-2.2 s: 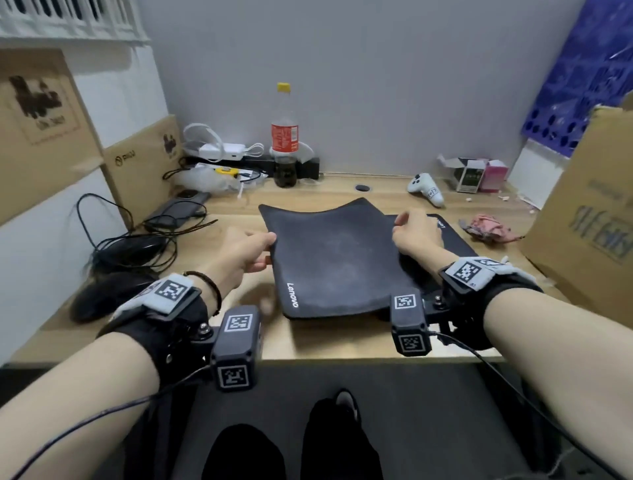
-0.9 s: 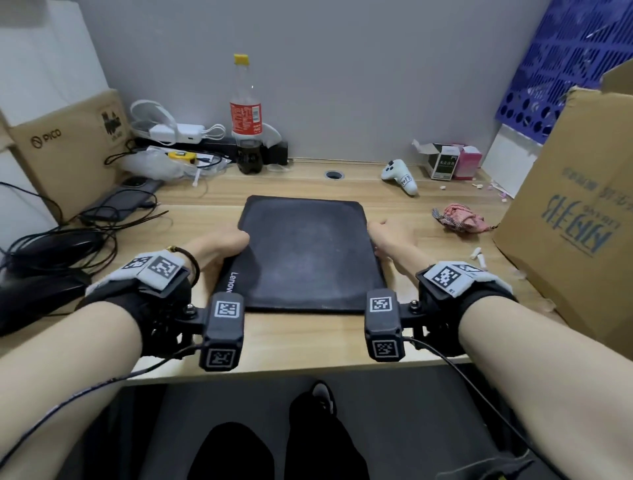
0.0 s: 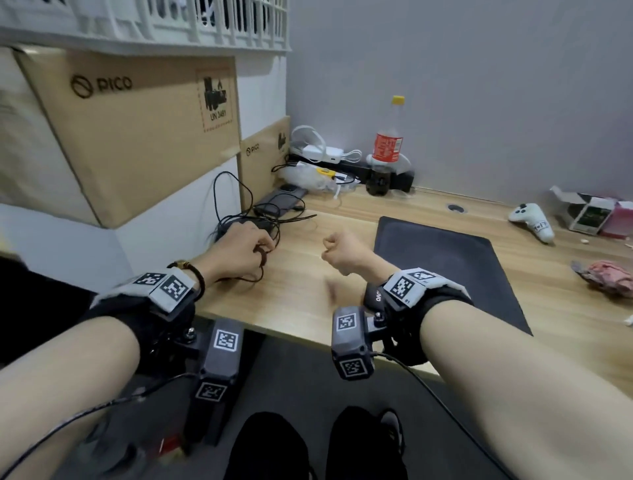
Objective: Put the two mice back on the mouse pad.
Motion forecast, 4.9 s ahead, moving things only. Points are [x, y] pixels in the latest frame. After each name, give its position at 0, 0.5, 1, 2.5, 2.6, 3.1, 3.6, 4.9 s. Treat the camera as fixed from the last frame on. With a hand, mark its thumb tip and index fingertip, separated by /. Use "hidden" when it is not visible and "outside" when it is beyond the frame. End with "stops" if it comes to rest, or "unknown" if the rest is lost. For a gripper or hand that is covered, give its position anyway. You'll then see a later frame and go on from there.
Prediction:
black wired mouse: [238, 261] [244, 262] [265, 259] [372, 177] [360, 181] [370, 162] [344, 196] [355, 180]
left hand: [259, 253]/[272, 250] [227, 236]/[235, 235] [277, 273]/[256, 238] [378, 186]/[368, 162] [366, 195]/[361, 165] [367, 173]/[374, 160] [349, 207]/[354, 184] [350, 177]/[363, 164]
right hand: [336, 258]/[337, 248] [257, 266]/[263, 277] [353, 206]/[369, 206] [362, 214]/[358, 223] [367, 210]/[365, 226] [370, 176]/[365, 188] [356, 170]/[364, 204] [365, 142]/[364, 168]

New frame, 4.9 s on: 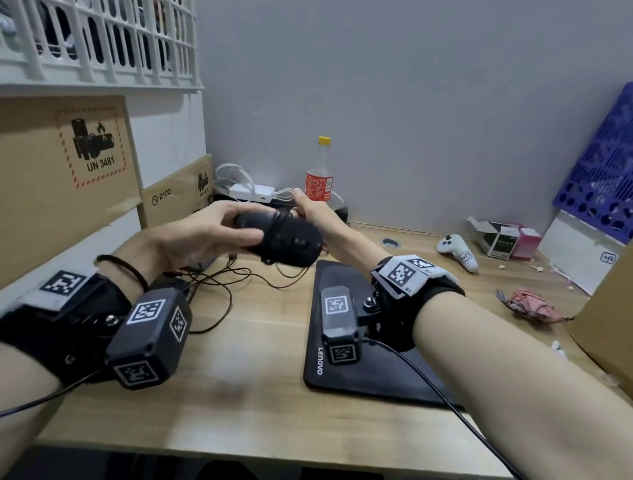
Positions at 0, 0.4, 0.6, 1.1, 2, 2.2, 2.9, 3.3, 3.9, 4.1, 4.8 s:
black wired mouse: [281, 238] [249, 216] [267, 255] [244, 209] [242, 203] [243, 226] [316, 222] [346, 235] [404, 293] [403, 294] [405, 285]
left hand: [272, 242]/[288, 220] [257, 229]/[252, 201] [263, 263]/[275, 240] [254, 223]/[245, 196] [247, 206]/[236, 187] [253, 239]/[249, 209] [294, 210]/[313, 211] [335, 227]/[328, 224] [407, 282]/[387, 292] [405, 282]/[386, 289] [227, 267]/[229, 263]
right hand: [291, 192]/[292, 220] [275, 198]/[272, 240] [290, 189]/[298, 211] [257, 219]/[270, 250] [262, 227]/[265, 254] [251, 236]/[273, 259] [316, 218]/[305, 216] [365, 253]/[354, 249] [413, 271]/[407, 289] [420, 263]/[414, 280] [300, 253]/[300, 256]

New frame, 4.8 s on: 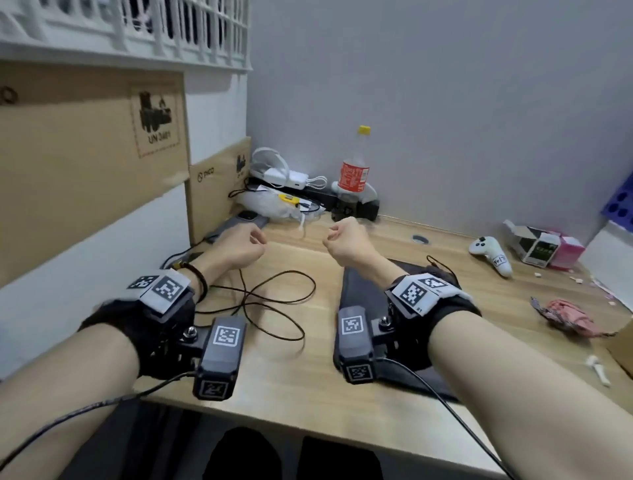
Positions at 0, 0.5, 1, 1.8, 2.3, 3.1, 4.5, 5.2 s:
glossy black wired mouse: [209, 266] [210, 266] [265, 234] [316, 201] [310, 236] [285, 221] [288, 197] [287, 191]
left hand: [263, 246]/[265, 243] [224, 275]/[203, 245] [284, 223]/[280, 235] [326, 202]/[322, 189] [320, 230]/[318, 221] [300, 205]/[281, 207] [283, 166]/[279, 173] [272, 162]/[286, 171]
right hand: [335, 239]/[337, 242] [238, 273]/[237, 284] [289, 233]/[275, 217] [290, 244]/[282, 254] [323, 197]/[349, 230] [312, 191]/[322, 225] [294, 223]/[297, 260] [304, 211]/[299, 238]

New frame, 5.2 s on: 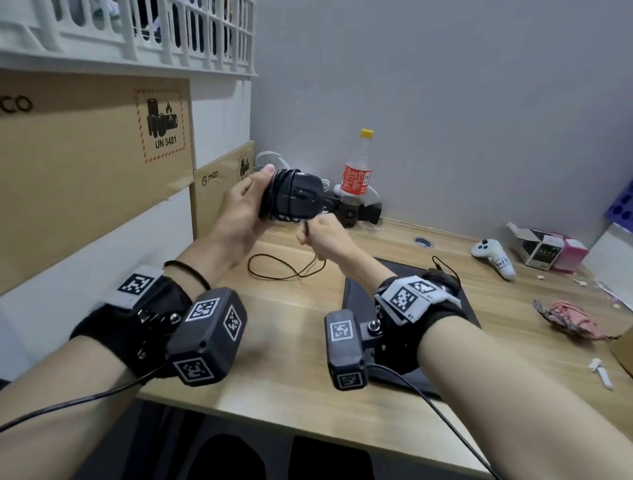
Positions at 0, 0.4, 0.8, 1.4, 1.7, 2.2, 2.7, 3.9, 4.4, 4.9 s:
glossy black wired mouse: [291, 195] [281, 235] [307, 197] [296, 236] [316, 187] [328, 254] [362, 215] [380, 279] [385, 282] [385, 284]
left hand: [276, 166]/[290, 175] [300, 218]/[291, 207] [295, 166]/[305, 182] [308, 210]/[303, 207] [304, 166]/[310, 172] [336, 227]/[344, 220] [349, 196]/[347, 199] [382, 260]/[372, 269] [385, 265]/[372, 260] [381, 269]/[380, 261]
right hand: [308, 214]/[302, 241] [308, 199]/[314, 220] [318, 227]/[315, 236] [317, 203]/[325, 220] [320, 219]/[316, 228] [350, 191]/[354, 218] [379, 240]/[375, 237] [392, 272]/[378, 279] [400, 266]/[390, 268] [398, 265]/[389, 271]

